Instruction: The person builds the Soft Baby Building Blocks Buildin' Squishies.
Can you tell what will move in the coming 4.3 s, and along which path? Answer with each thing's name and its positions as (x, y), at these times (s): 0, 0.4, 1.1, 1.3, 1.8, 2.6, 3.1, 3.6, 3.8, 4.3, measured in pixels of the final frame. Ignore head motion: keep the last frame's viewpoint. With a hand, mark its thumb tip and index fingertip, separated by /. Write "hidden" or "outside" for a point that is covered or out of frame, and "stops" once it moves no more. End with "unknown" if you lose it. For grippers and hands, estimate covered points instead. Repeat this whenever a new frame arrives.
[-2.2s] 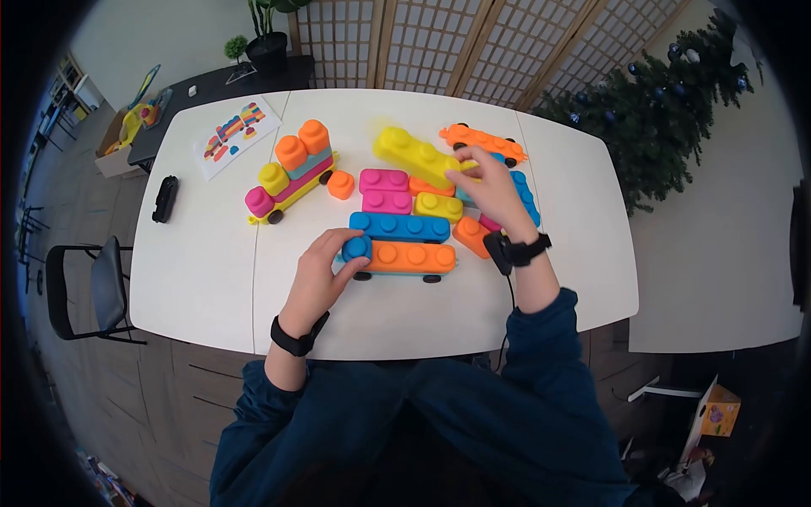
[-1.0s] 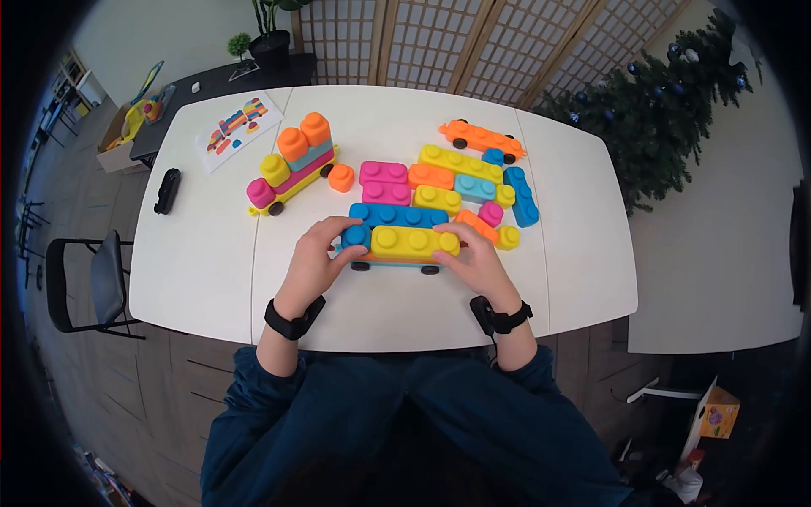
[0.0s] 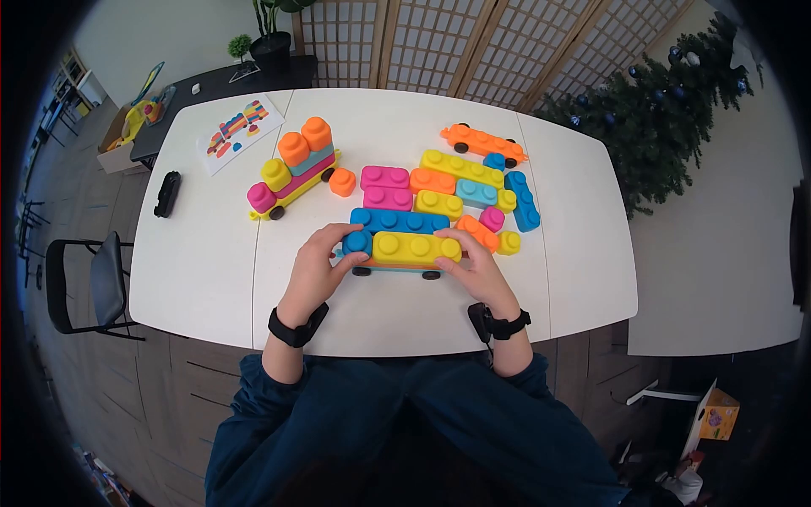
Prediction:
pink two-stud block: (388, 199) (388, 199) (388, 199) (388, 199) (388, 198) (370, 229) (369, 241) stops
pink two-stud block: (385, 176) (385, 176) (385, 176) (385, 176) (385, 176) (385, 176) (385, 176) (386, 179) (386, 179) (405, 177)
left hand: (365, 254)/(360, 223) (365, 253)/(360, 224) (364, 254)/(360, 224) (364, 255)/(360, 223) (372, 201)/(371, 186) (350, 229)/(349, 208) (354, 246)/(353, 221) (371, 191)/(375, 171) (368, 178)/(375, 164) (380, 179)/(388, 160)
right hand: (435, 258)/(436, 230) (436, 258)/(436, 230) (436, 258)/(436, 231) (436, 259)/(436, 231) (436, 258)/(437, 230) (434, 259)/(435, 231) (433, 259)/(434, 230) (433, 259)/(434, 230) (433, 259)/(434, 230) (443, 238)/(456, 195)

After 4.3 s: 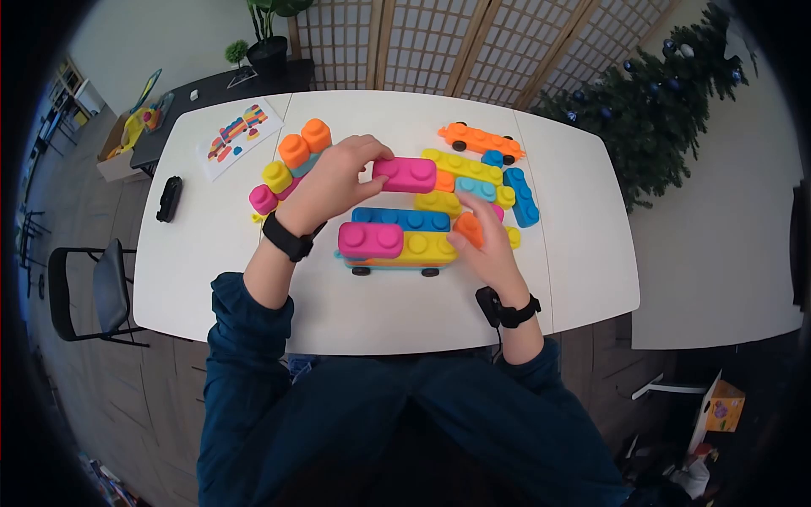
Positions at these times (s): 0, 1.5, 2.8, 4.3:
pink two-stud block: (404, 175) (433, 242) (430, 252) (430, 252)
blue four-stud block: (402, 218) (402, 218) (402, 218) (429, 186)
right hand: (443, 234)/(455, 191) (446, 252)/(445, 221) (500, 206)/(510, 185) (478, 198)/(476, 181)

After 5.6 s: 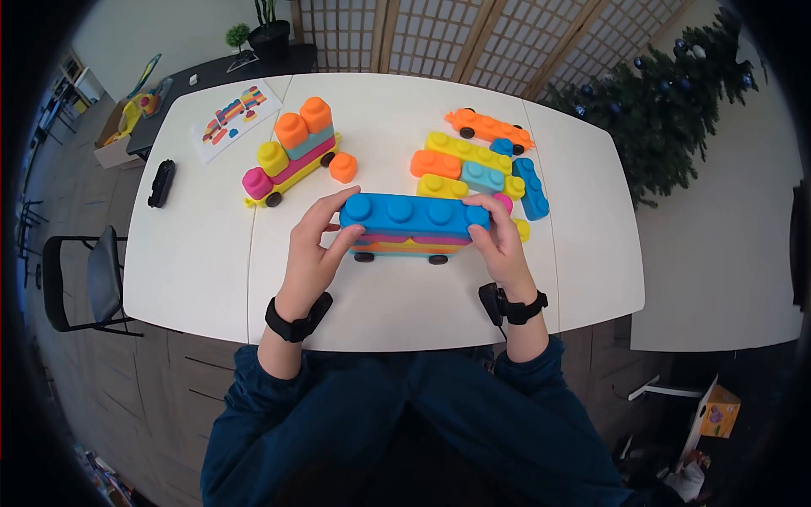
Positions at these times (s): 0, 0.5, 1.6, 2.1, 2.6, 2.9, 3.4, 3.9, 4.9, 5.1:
yellow three-stud block: (416, 246) (416, 246) (416, 246) (413, 244) (427, 157) (419, 94) (413, 114) (415, 121) stops
pink two-stud block: (379, 238) (379, 238) (379, 238) (374, 237) (379, 136) (387, 82) (379, 101) stops
pink two-stud block: (441, 240) (441, 240) (441, 240) (438, 243) (460, 147) (448, 89) (432, 104) (434, 111) stops
blue four-stud block: (414, 214) (414, 216) (413, 217) (412, 216) (427, 112) (424, 64) (410, 81) stops
orange one-stud block: (342, 167) (344, 166) (353, 205) (353, 201) (357, 75) (378, 44) (369, 64) stops
teal wheeled base with long orange block: (402, 252) (400, 254) (399, 254) (398, 252) (405, 171) (406, 103) (399, 127) (401, 135) stops
blue one-stud block: hidden hidden hidden hidden (356, 145) (370, 88) (365, 112) stops
orange wheeled base: (489, 128) (489, 128) (489, 128) (489, 128) (489, 128) (489, 128) (489, 128) (489, 128) (488, 122) (505, 100)
left hand: (361, 223)/(355, 185) (352, 166)/(341, 145) (341, 218)/(360, 179) (351, 245)/(343, 186) (350, 130)/(343, 82) (374, 66)/(367, 43) (363, 86)/(363, 52) (317, 120)/(312, 100) (359, 229)/(353, 199) (342, 236)/(336, 207)
right hand: (466, 225)/(464, 198) (467, 223)/(465, 193) (465, 223)/(463, 191) (444, 250)/(451, 213) (462, 168)/(476, 137) (447, 104)/(459, 80) (438, 124)/(441, 104) (439, 130)/(444, 109) (493, 133)/(488, 112) (510, 121)/(512, 97)

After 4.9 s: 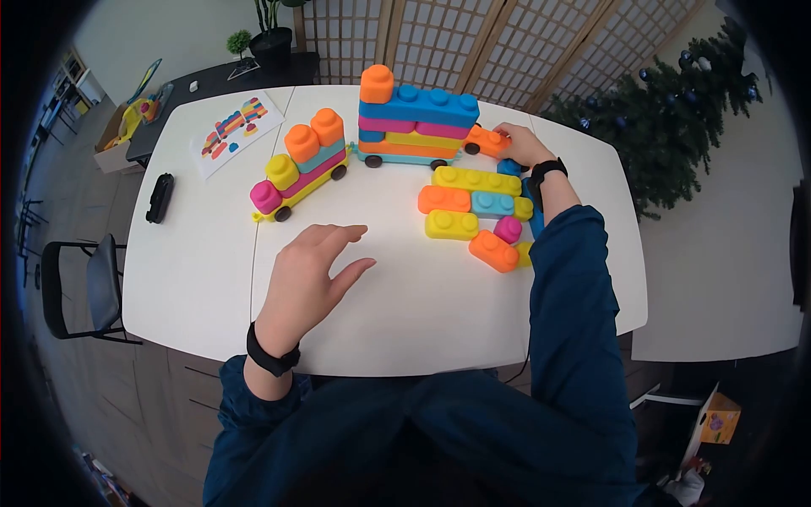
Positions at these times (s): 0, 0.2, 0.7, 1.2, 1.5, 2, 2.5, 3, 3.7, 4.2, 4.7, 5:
orange wheeled base: (498, 144) (516, 123) (441, 257) (420, 275) (423, 272) (422, 272) (422, 272) (418, 284) (412, 284) stops
blue three-stud block: (533, 207) (533, 207) (533, 207) (533, 207) (533, 207) (539, 210) (491, 207) (417, 266) (408, 268) (396, 267) stops
left hand: (367, 260)/(360, 229) (348, 266)/(342, 236) (364, 274)/(349, 218) (376, 287)/(384, 247) (372, 282)/(380, 250) (369, 282)/(374, 248) (376, 272)/(370, 223) (383, 275)/(384, 241) (377, 276)/(377, 245) (373, 279)/(370, 248) unknown
right hand: (500, 151)/(495, 128) (518, 139)/(520, 114) (454, 260)/(448, 221) (425, 280)/(416, 250) (509, 221)/(520, 204) (541, 221)/(553, 221) (517, 228)/(524, 210) (446, 269)/(449, 249) (436, 274)/(438, 253) (427, 274)/(430, 250) (523, 207)/(531, 193) (532, 206)/(542, 196)

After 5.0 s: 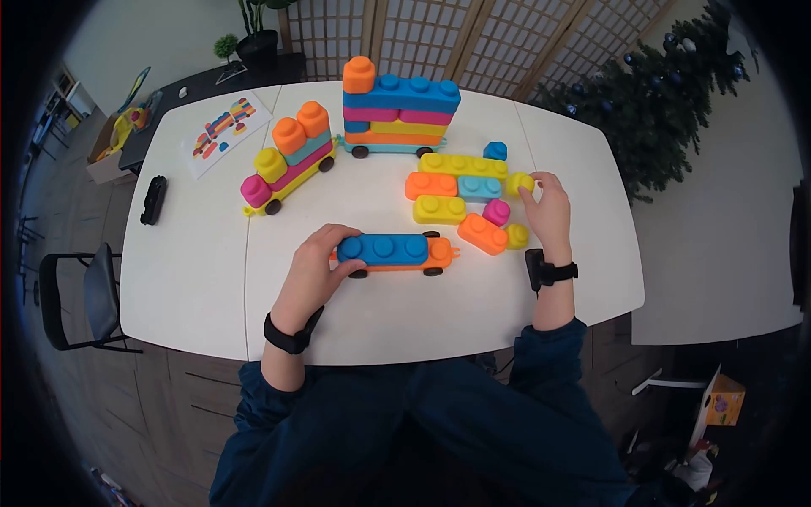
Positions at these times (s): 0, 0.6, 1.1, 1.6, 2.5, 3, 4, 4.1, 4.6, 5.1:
yellow one-stud block: (520, 185) (441, 248) (443, 248) (442, 248) (428, 264) stops
orange two-stud block: (483, 233) (483, 233) (483, 233) (483, 233) (451, 212) (364, 243) stops
orange two-stud block: (431, 185) (431, 185) (431, 185) (431, 185) (431, 185) (431, 185) (431, 185) (431, 185) (433, 181) (430, 239)
left hand: (361, 263)/(357, 233) (360, 262)/(356, 231) (360, 260)/(358, 230) (361, 261)/(357, 231) (357, 265)/(344, 221) (349, 254)/(338, 220) (360, 254)/(348, 223) stops
right hand: (520, 189)/(529, 178) (438, 254)/(448, 233) (437, 254)/(447, 234) (443, 249)/(453, 230) (468, 219)/(476, 201) (375, 250)/(386, 225) (473, 182)/(479, 171) (468, 183)/(473, 171) (448, 181)/(454, 167) (449, 240)/(453, 223)

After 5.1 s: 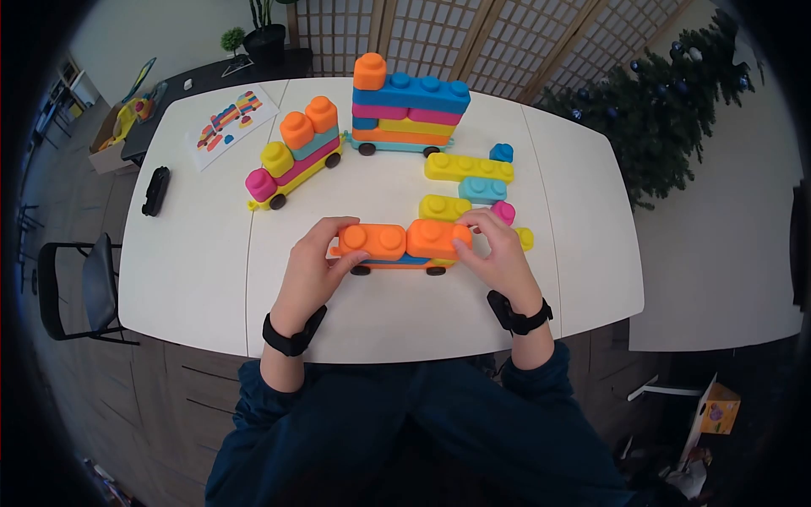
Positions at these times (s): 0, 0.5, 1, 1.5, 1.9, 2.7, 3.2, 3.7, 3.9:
yellow two-stud block: (445, 207) (445, 207) (445, 207) (445, 207) (445, 207) (450, 184) (376, 228) stops
right hand: (455, 240)/(460, 223) (440, 248)/(437, 228) (439, 248)/(436, 226) (439, 248)/(436, 226) (441, 246)/(439, 221) (462, 196)/(473, 178) (393, 238)/(402, 211) (392, 238)/(400, 211) (440, 225)/(450, 187)

